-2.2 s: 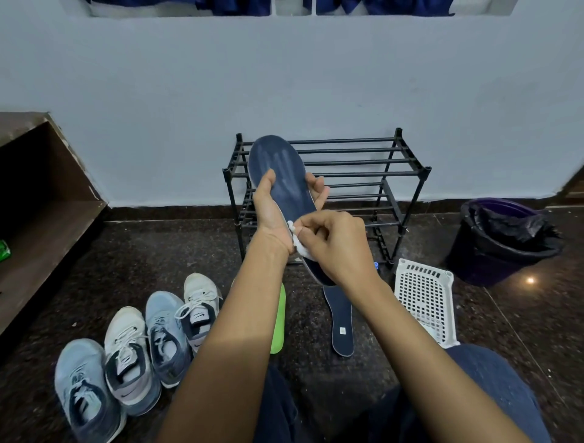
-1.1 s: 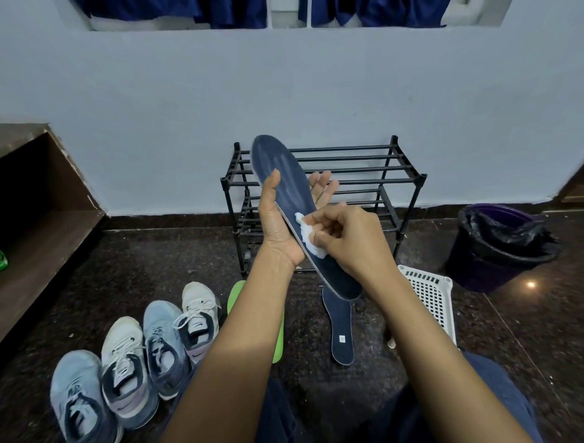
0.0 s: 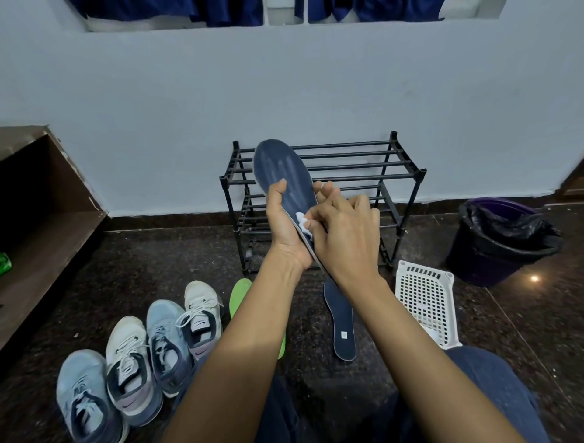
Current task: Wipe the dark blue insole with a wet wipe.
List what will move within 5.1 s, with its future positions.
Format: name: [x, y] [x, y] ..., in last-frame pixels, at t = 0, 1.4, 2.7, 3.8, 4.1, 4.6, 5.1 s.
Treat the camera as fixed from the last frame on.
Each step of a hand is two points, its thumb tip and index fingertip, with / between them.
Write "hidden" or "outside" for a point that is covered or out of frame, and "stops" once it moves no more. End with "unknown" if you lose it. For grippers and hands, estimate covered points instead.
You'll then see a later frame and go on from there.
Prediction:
dark blue insole: [301, 210] [291, 210] [288, 203] [292, 219] [296, 214] [296, 220] [293, 209]
white wet wipe: [304, 225] [298, 233] [296, 205] [290, 238] [294, 229] [294, 209] [292, 221]
left hand: [291, 179]/[322, 190] [276, 172]/[304, 178] [291, 178]/[311, 191] [285, 179]/[308, 183] [292, 182]/[319, 186] [288, 181]/[322, 181] [282, 179]/[314, 178]
right hand: [307, 219]/[309, 218] [299, 226]/[295, 229] [306, 196]/[305, 197] [291, 230]/[286, 233] [297, 219]/[293, 220] [298, 203]/[295, 202] [296, 212]/[294, 213]

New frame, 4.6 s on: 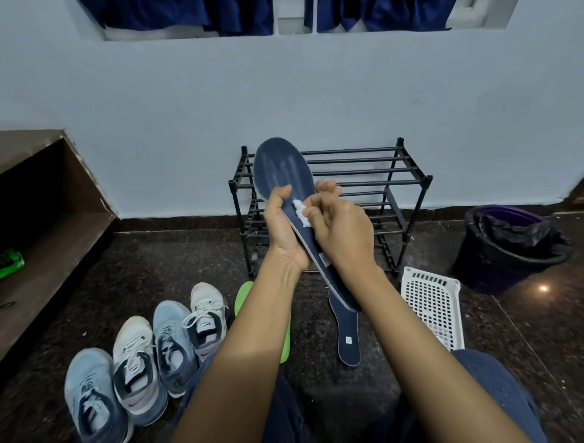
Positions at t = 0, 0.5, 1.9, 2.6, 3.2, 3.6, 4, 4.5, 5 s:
dark blue insole: [304, 223] [301, 212] [315, 218] [317, 230] stops
white wet wipe: [302, 213] [300, 224] [319, 205] [327, 216] [316, 217] [312, 216] [308, 228] [305, 220] [306, 217]
left hand: [298, 186]/[331, 185] [292, 183]/[322, 183] [321, 195]/[336, 194] [274, 166]/[309, 171] [284, 169]/[325, 175] [288, 167]/[338, 178] [285, 168]/[328, 179] [293, 174]/[328, 184] [295, 181]/[327, 190]
right hand: [307, 207]/[303, 206] [304, 216]/[302, 217] [331, 198]/[323, 199] [334, 212]/[329, 210] [322, 224]/[315, 214] [317, 221]/[309, 214] [307, 227]/[301, 220] [307, 220]/[299, 215] [313, 215]/[304, 210]

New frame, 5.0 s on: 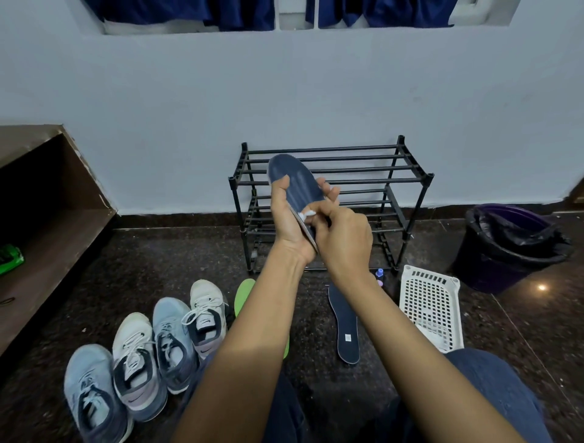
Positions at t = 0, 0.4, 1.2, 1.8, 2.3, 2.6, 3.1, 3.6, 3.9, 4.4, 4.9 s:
dark blue insole: [315, 230] [313, 240] [312, 240] [320, 229] [319, 236] [319, 232] [322, 242] [328, 252] [323, 240] [326, 250] [331, 257]
white wet wipe: [307, 215] [304, 224] [302, 225] [317, 204] [310, 213] [315, 199] [308, 214] [312, 204] [314, 212] [319, 203] [323, 188]
left hand: [295, 178]/[328, 187] [284, 172]/[314, 177] [286, 170]/[316, 170] [321, 180]/[334, 183] [310, 174]/[327, 174] [313, 184]/[330, 183] [295, 171]/[326, 173] [303, 183]/[326, 183] [305, 181]/[327, 177] [315, 188]/[333, 185] [324, 189]/[343, 204]
right hand: [314, 212]/[304, 208] [303, 227]/[299, 224] [300, 228]/[299, 223] [317, 199]/[317, 196] [306, 212]/[308, 209] [316, 194]/[318, 194] [304, 214]/[312, 214] [309, 202]/[311, 206] [311, 209]/[313, 211] [318, 198]/[321, 204] [322, 183]/[322, 188]

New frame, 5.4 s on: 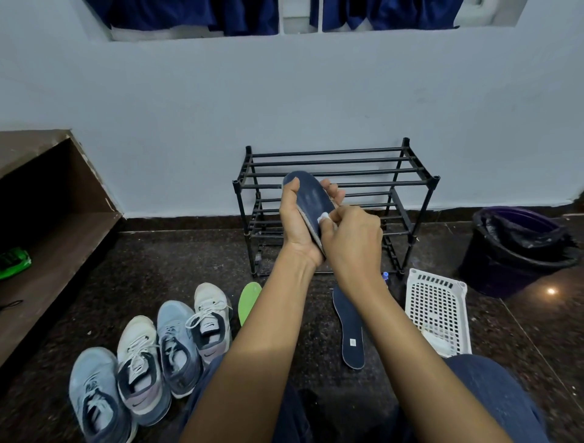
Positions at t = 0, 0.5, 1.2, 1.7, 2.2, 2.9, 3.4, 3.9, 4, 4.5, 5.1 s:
dark blue insole: [324, 247] [329, 251] [335, 268] [332, 268] [323, 263] [323, 260] [317, 253] [315, 260] [313, 259] [328, 261] [334, 265]
white wet wipe: [323, 217] [323, 201] [313, 231] [311, 210] [306, 227] [301, 235] [304, 219] [297, 228] [298, 232] [310, 205] [316, 198]
left hand: [302, 179]/[331, 188] [311, 182]/[342, 194] [304, 181]/[335, 186] [308, 179]/[342, 190] [300, 174]/[331, 180] [291, 170]/[323, 175] [295, 169]/[326, 175] [290, 169]/[321, 175] [287, 167]/[318, 172] [303, 170]/[340, 181] [305, 178]/[334, 186]
right hand: [326, 211]/[329, 219] [324, 195]/[326, 196] [307, 231]/[306, 230] [310, 211]/[309, 208] [306, 226]/[303, 225] [295, 235]/[299, 233] [303, 218]/[303, 222] [294, 228]/[294, 231] [294, 231]/[295, 233] [309, 203]/[310, 207] [317, 200]/[315, 199]

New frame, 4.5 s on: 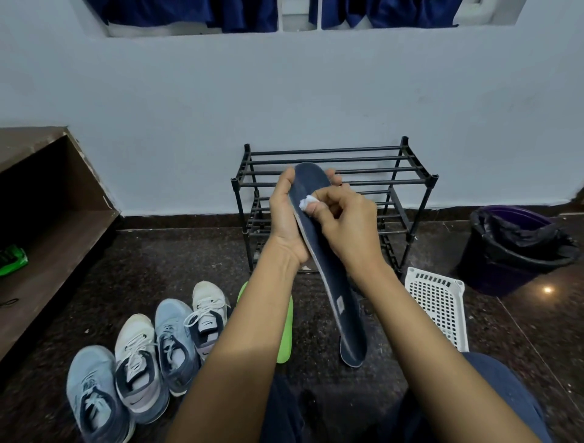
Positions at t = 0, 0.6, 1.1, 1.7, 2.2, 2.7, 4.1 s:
dark blue insole: [327, 259] [333, 264] [329, 263] [337, 268] [339, 265] [339, 272] [341, 277]
white wet wipe: [308, 203] [315, 196] [306, 229] [311, 206] [316, 211] [309, 222] [322, 201]
left hand: [301, 168]/[339, 180] [303, 176]/[333, 184] [293, 170]/[322, 181] [297, 179]/[328, 187] [305, 177]/[332, 186] [299, 181]/[326, 189] [306, 185]/[329, 192]
right hand: [308, 201]/[309, 205] [316, 198]/[313, 197] [303, 228]/[301, 226] [309, 205]/[311, 206] [314, 209]/[316, 215] [307, 225]/[308, 223] [321, 195]/[322, 200]

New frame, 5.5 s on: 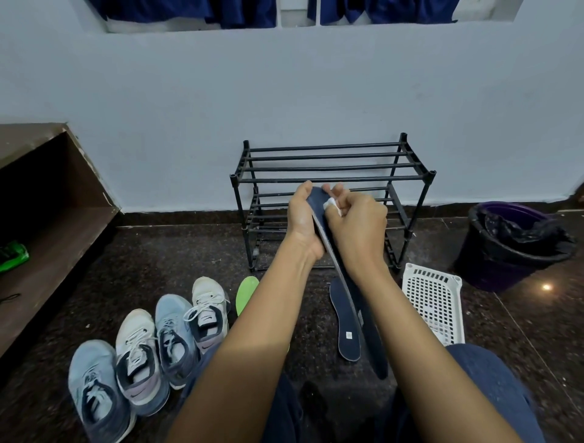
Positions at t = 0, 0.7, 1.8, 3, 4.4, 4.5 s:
white wet wipe: [331, 205] [329, 215] [332, 193] [319, 196] [318, 202] [322, 195]
left hand: [312, 184]/[332, 193] [312, 184]/[331, 193] [312, 176]/[342, 192] [309, 176]/[346, 191] [304, 180]/[340, 190] [308, 182]/[343, 194]
right hand: [329, 200]/[332, 209] [329, 210]/[330, 212] [333, 187]/[336, 189] [321, 195]/[320, 198] [315, 200]/[313, 206] [318, 193]/[316, 202]

